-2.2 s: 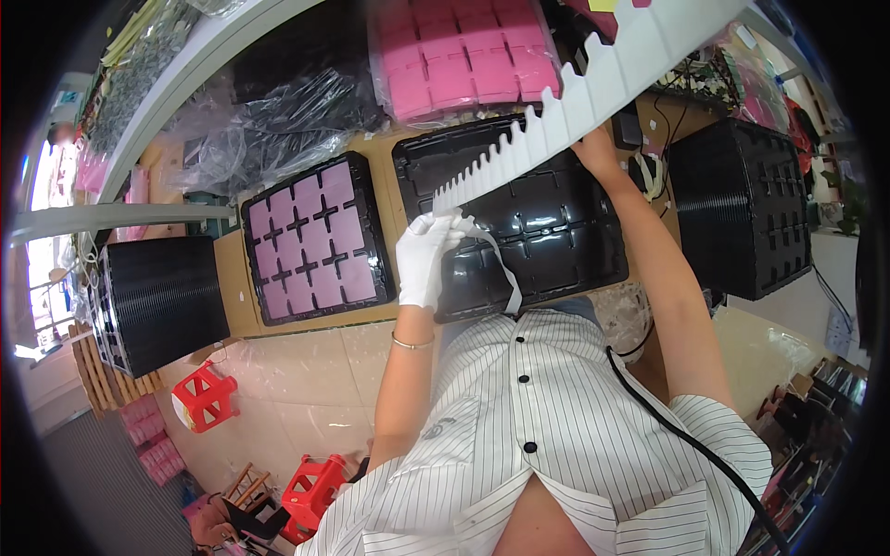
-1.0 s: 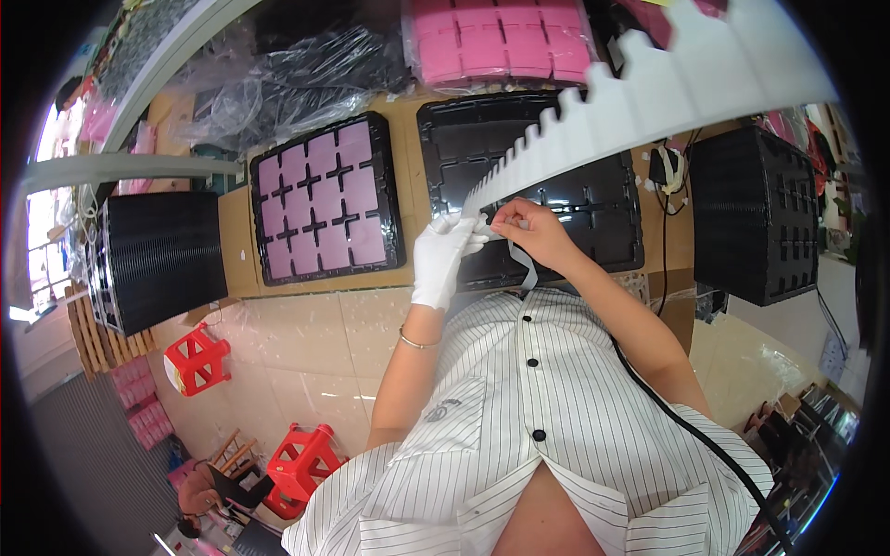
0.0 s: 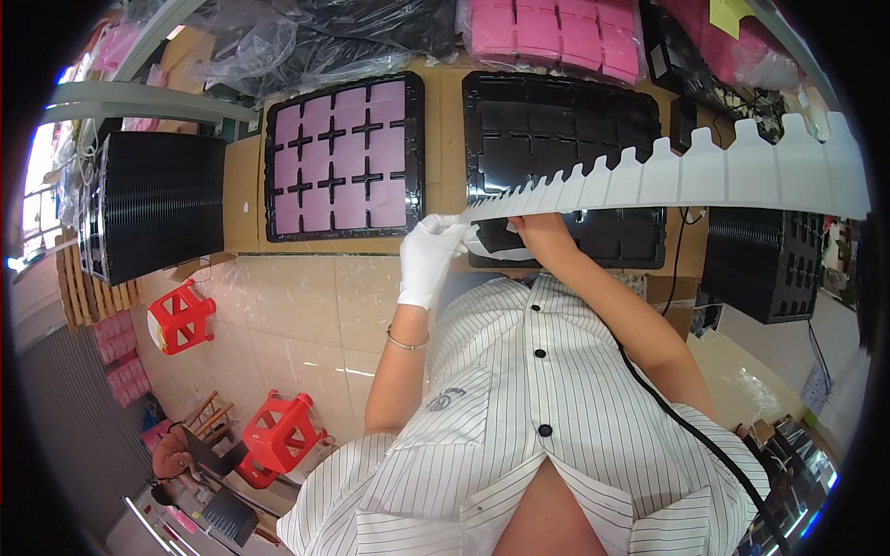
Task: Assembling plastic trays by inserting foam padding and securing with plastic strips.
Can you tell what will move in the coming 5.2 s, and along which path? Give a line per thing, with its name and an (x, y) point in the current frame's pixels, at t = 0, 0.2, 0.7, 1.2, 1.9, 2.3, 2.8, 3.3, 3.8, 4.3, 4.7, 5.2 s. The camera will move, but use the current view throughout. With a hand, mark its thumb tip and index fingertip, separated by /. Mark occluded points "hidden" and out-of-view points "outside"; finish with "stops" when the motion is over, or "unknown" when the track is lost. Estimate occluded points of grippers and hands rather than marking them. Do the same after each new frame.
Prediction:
long white notched adhesive strip: (563, 195) (567, 190) (620, 180) (668, 175) (667, 147) (656, 139) (663, 143) (726, 182) (775, 249) (706, 231) (733, 164) (733, 164)
pink foam padding sheet: (553, 28) (553, 28) (553, 28) (553, 28) (553, 28) (553, 28) (553, 28) (553, 28) (553, 28) (553, 28) outside outside
left hand: (463, 221)/(464, 222) (463, 218)/(464, 219) (512, 208)/(511, 213) (541, 206)/(543, 203) (540, 216)/(543, 208) (540, 219)/(543, 205) (543, 221)/(546, 211) (599, 226)/(590, 223) (620, 287)/(624, 281) (553, 241)/(558, 226) (573, 243)/(572, 234) (568, 244)/(569, 229)
right hand: (514, 219)/(519, 213) (517, 224)/(521, 219) (547, 219)/(543, 217) (564, 247)/(565, 241) (625, 224)/(632, 224) (625, 221)/(632, 222) (645, 247)/(645, 244) (681, 322)/(691, 328) (611, 81)/(609, 65) (593, 70)/(588, 52) (580, 57)/(588, 40) (583, 61)/(582, 42)

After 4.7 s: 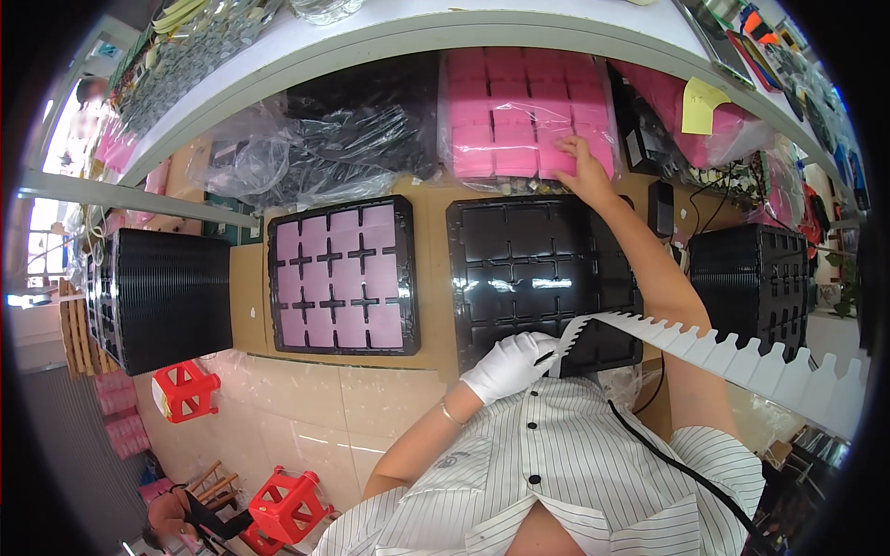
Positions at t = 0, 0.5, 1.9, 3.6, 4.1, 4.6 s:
pink foam padding sheet: (528, 114) (529, 115) (554, 248) (550, 293) (551, 290) (546, 286)
left hand: (553, 358)/(552, 347) (548, 360)/(549, 343) (480, 272)/(482, 264) (488, 267)/(486, 249) (489, 315)/(484, 300) (472, 340)/(441, 311)
right hand: (557, 164)/(563, 145) (560, 166)/(558, 146) (620, 268)/(622, 257) (606, 246)/(605, 234) (612, 324)/(613, 292) (638, 311)/(651, 289)

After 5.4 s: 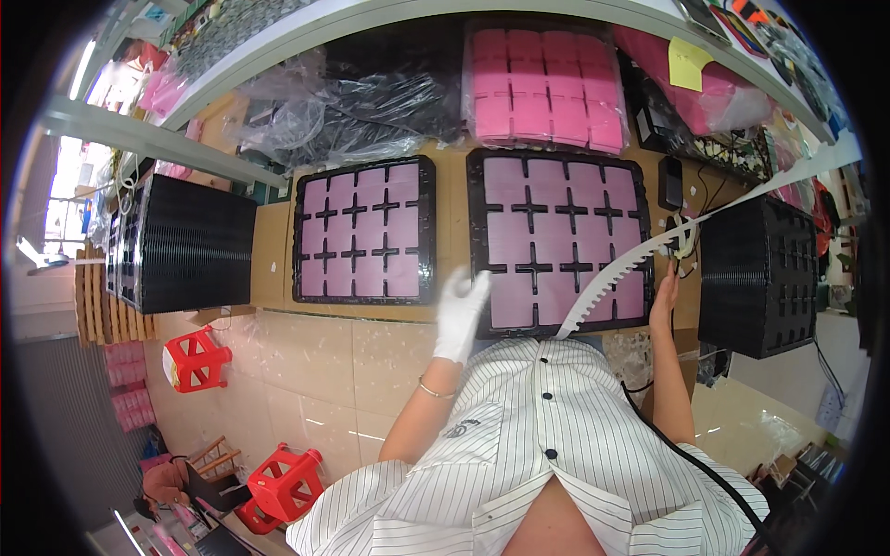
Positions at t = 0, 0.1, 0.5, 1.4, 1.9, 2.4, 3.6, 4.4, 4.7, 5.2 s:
long white notched adhesive strip: (661, 239) (661, 239) (661, 239) (661, 239) (612, 182) (568, 204) (547, 196) (557, 165) (576, 204) (591, 171)
black plastic tray: (560, 242) (560, 237) (375, 231) (360, 228) stops
pink foam padding sheet: (560, 242) (565, 237) (374, 231) (356, 228) stops
left hand: (490, 282)/(472, 269) (487, 281)/(466, 268) (300, 270)/(293, 266) (443, 243)/(425, 216) (555, 264)/(550, 270) (470, 251)/(471, 258) (473, 208)/(474, 204) (484, 193)/(480, 180) (508, 176)/(502, 173) (490, 175)/(486, 173)
right hand: (666, 276)/(671, 260) (676, 277)/(677, 263) (694, 285)/(690, 274) (663, 285)/(666, 269) (560, 292)/(560, 285) (511, 277)/(511, 270) (504, 239)/(501, 236) (520, 209)/(507, 198) (517, 209)/(513, 194) (507, 220)/(502, 198)

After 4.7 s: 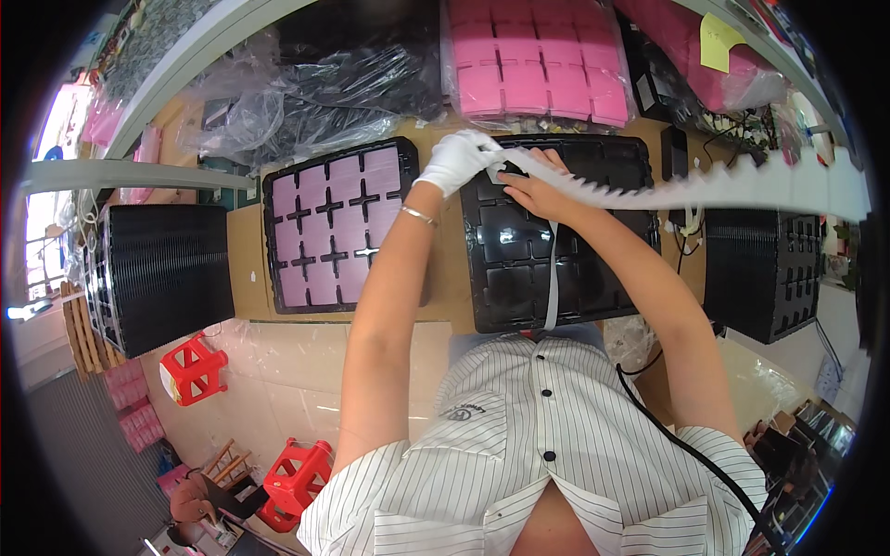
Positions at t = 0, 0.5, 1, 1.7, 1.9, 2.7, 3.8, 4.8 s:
long white notched adhesive strip: (584, 192) (593, 152) (613, 198) (598, 204) (599, 208) (600, 218) (584, 229) (550, 255)
left hand: (500, 156)/(492, 152) (480, 158)/(475, 155) (539, 162)/(533, 166) (519, 198)/(515, 204) (516, 207)/(515, 212) (504, 215)/(502, 221) (513, 273)/(510, 274) (464, 302)/(464, 298)
right hand: (512, 193)/(506, 176) (502, 205)/(494, 181) (573, 187)/(559, 186) (615, 168)/(621, 165) (615, 169)/(623, 167) (620, 170)/(623, 169) (537, 280)/(532, 281) (514, 282)/(520, 277)

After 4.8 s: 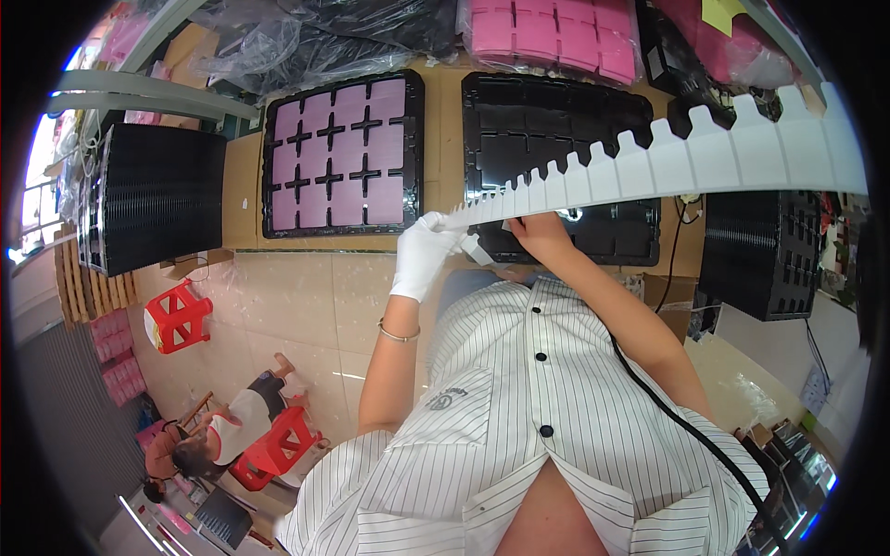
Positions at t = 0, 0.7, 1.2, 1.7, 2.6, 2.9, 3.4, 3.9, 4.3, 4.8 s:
long white notched adhesive strip: (549, 193) (559, 184) (593, 159) (586, 143) (537, 86) (515, 114) (519, 119) (605, 154) (562, 121) (563, 103)
left hand: (458, 229)/(458, 226) (476, 218)/(477, 214) (540, 207)/(535, 212) (549, 204)/(544, 211) (610, 205)/(606, 211) (607, 198)/(603, 199) (598, 206)/(596, 204) (628, 216)/(642, 213) (607, 206)/(605, 201) (576, 199)/(569, 204)
right hand: (510, 221)/(516, 216) (531, 227)/(531, 223) (547, 232)/(548, 225) (626, 228)/(629, 227) (636, 241)/(628, 228) (631, 245)/(635, 237) (625, 253)/(617, 232) (628, 254)/(627, 239) (621, 251)/(625, 231) (666, 223)/(663, 216)

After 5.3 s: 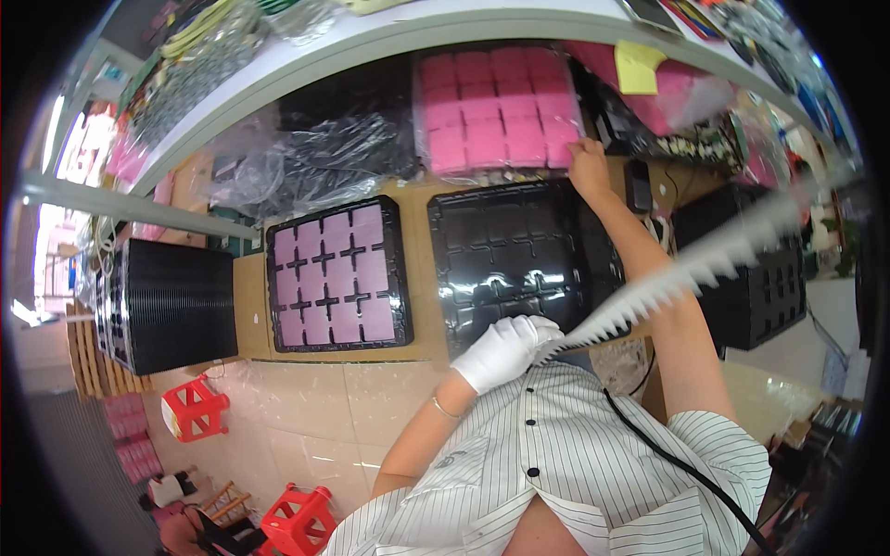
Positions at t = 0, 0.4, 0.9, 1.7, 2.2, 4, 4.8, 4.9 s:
long white notched adhesive strip: (640, 302) (638, 258) stops
pink foam padding sheet: (498, 108) (489, 104) (490, 106) (512, 181) (530, 226) (531, 270) stops
left hand: (535, 346)/(550, 334) (496, 320)/(519, 312) (500, 310)/(519, 305) (440, 210)/(466, 206) (460, 252)/(459, 255) (468, 247)/(466, 230) (473, 331)/(427, 291) (476, 334)/(431, 300)
right hand: (577, 162)/(567, 147) (559, 152)/(548, 131) (565, 161)/(567, 154) (618, 240)/(618, 241) (606, 275)/(605, 266) (582, 220)/(579, 209) (608, 306)/(610, 277) (611, 298)/(614, 277)

